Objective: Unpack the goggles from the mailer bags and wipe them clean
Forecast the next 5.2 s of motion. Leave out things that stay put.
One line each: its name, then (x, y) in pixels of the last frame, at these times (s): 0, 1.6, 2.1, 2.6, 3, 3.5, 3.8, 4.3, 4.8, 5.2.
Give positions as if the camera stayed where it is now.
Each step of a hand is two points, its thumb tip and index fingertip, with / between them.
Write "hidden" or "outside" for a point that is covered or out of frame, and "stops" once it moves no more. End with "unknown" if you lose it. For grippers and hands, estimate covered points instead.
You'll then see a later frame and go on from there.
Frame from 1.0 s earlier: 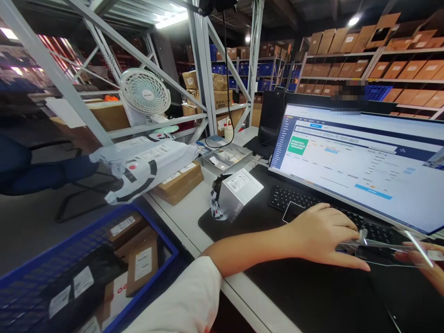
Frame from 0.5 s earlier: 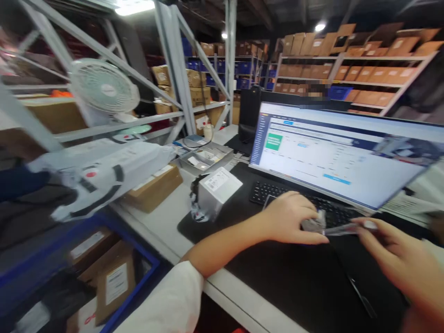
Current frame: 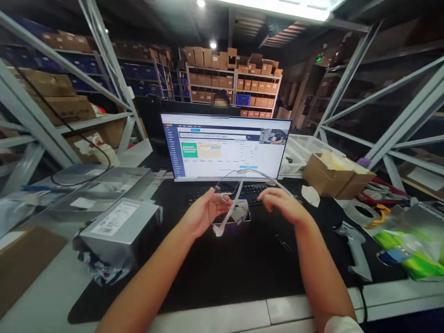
clear goggles with gray arms: (232, 196) (232, 194) (216, 190) (231, 202) (229, 212) (236, 217) (234, 217) (215, 212) (212, 206) (218, 205)
light gray cleaning cloth: (311, 195) (311, 195) (307, 191) (288, 191) (256, 192) (244, 207) (242, 205) (232, 194) (228, 191) (233, 194)
left hand: (217, 189)/(228, 201) (226, 202)/(221, 189) (206, 193)/(202, 173) (215, 205)/(224, 196) (216, 214)/(227, 198) (223, 218)/(236, 199) (222, 217)/(233, 202) (217, 205)/(214, 183) (211, 201)/(206, 177) (213, 202)/(213, 180)
right hand: (264, 194)/(258, 200) (280, 181)/(265, 188) (309, 189)/(313, 190) unknown

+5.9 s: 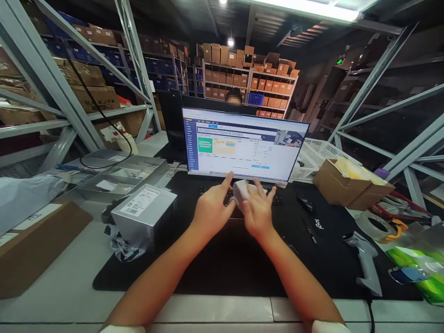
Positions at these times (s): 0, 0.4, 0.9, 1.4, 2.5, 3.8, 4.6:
clear goggles with gray arms: (234, 199) (234, 195) (228, 196) (231, 196) (230, 197) (241, 207) (235, 210)
light gray cleaning cloth: (243, 191) (241, 188) (238, 187) (242, 186) (244, 191) hidden (246, 200)
left hand: (230, 197)/(231, 172) (228, 196)/(229, 170) (223, 191)/(226, 176) (222, 191)/(225, 178) (227, 195)/(229, 178) (232, 212)/(228, 194) (234, 205)/(230, 190)

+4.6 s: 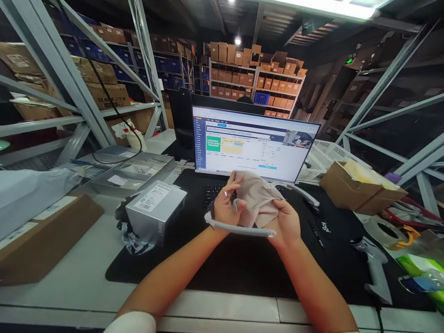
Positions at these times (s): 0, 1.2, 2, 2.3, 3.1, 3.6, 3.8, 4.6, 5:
clear goggles with gray arms: (246, 208) (247, 203) (250, 200) (250, 196) (251, 205) (250, 196) (250, 199) (238, 206) (247, 216)
light gray cleaning cloth: (257, 199) (255, 201) (247, 211) (258, 199) (260, 203) (248, 218) (264, 204) (270, 213) (317, 201)
left hand: (245, 203)/(241, 188) (250, 205)/(247, 187) (248, 197)/(240, 188) (248, 197)/(241, 185) (252, 200)/(244, 187) (251, 196)/(244, 184) (253, 197)/(245, 185) (243, 204)/(244, 185) (245, 211)/(245, 184)
right hand: (267, 201)/(256, 186) (262, 191)/(248, 189) (264, 193)/(252, 191) (265, 192)/(254, 187) (273, 193)/(256, 188) (267, 193)/(252, 189) (276, 194)/(259, 186) (287, 191)/(264, 186) (349, 191)/(327, 177)

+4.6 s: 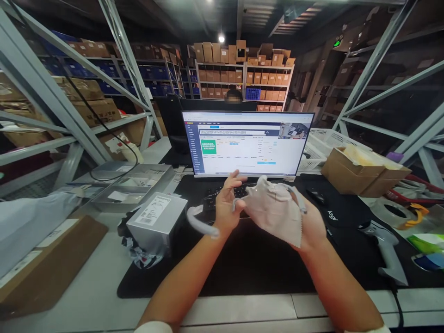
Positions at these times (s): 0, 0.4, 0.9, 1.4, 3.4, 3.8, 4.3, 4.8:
clear goggles with gray arms: (239, 208) (250, 218) (249, 217) (261, 219) (231, 165) (219, 163) (226, 168) (289, 230)
light gray cleaning cloth: (274, 210) (320, 191) (302, 199) (267, 215) (337, 197) stops
small blue spray bottle: (430, 262) (430, 262) (430, 262) (430, 262) (430, 262) (430, 262) outside hidden
left hand: (244, 206)/(243, 186) (247, 213)/(244, 186) (250, 220)/(256, 195) (256, 218)/(257, 192) (231, 177)/(222, 172) (221, 167)/(222, 173) (232, 166)/(225, 173) (283, 227)/(281, 214)
right hand: (288, 186)/(264, 185) (351, 179)/(327, 167) (335, 176)/(302, 173) (281, 185)/(262, 192) (363, 183)/(362, 185) outside outside unknown

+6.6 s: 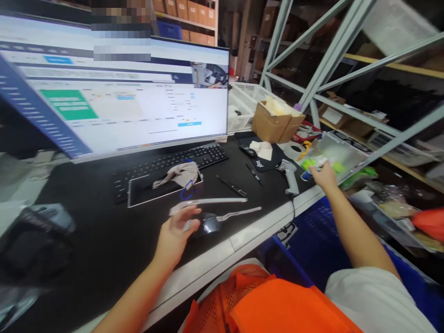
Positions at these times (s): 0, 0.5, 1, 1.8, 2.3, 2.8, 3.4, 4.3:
clear goggles with gray arms: (205, 217) (189, 214) (194, 210) (193, 201) (186, 202) (171, 200) (166, 198) (177, 224)
white paper tissue: hidden (329, 153) (277, 172) (223, 205) (197, 205) (184, 202) (194, 197) (166, 205)
left hand: (200, 219)/(195, 210) (189, 213)/(185, 206) (188, 214)/(183, 206) (189, 212)/(182, 207) (185, 214)/(179, 208) (167, 209)/(163, 204) (161, 204)/(160, 202) (170, 220)/(179, 205)

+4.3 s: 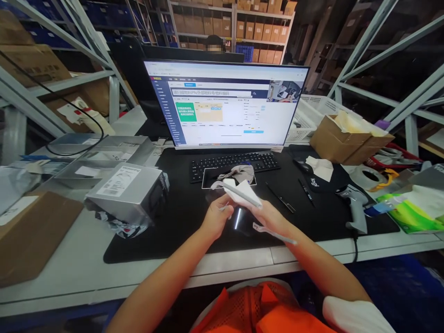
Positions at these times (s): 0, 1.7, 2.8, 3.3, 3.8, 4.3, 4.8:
clear goggles with gray arms: (237, 213) (242, 214) (221, 200) (223, 199) (234, 209) (236, 206) (220, 208)
white paper tissue: (243, 193) (256, 200) (260, 204) (256, 208) (256, 208) (245, 197) (245, 212)
left hand: (233, 207)/(238, 197) (235, 211)/(224, 201) (206, 202)/(201, 190) (212, 200)/(213, 191) (231, 203)/(238, 205) (228, 200)/(229, 195) (216, 198)/(227, 195)
right hand: (251, 207)/(237, 200) (240, 230)/(237, 208) (263, 193)/(255, 191) (263, 191)/(250, 195) (263, 192)/(247, 200) (257, 200)/(252, 196) (264, 210)/(253, 210)

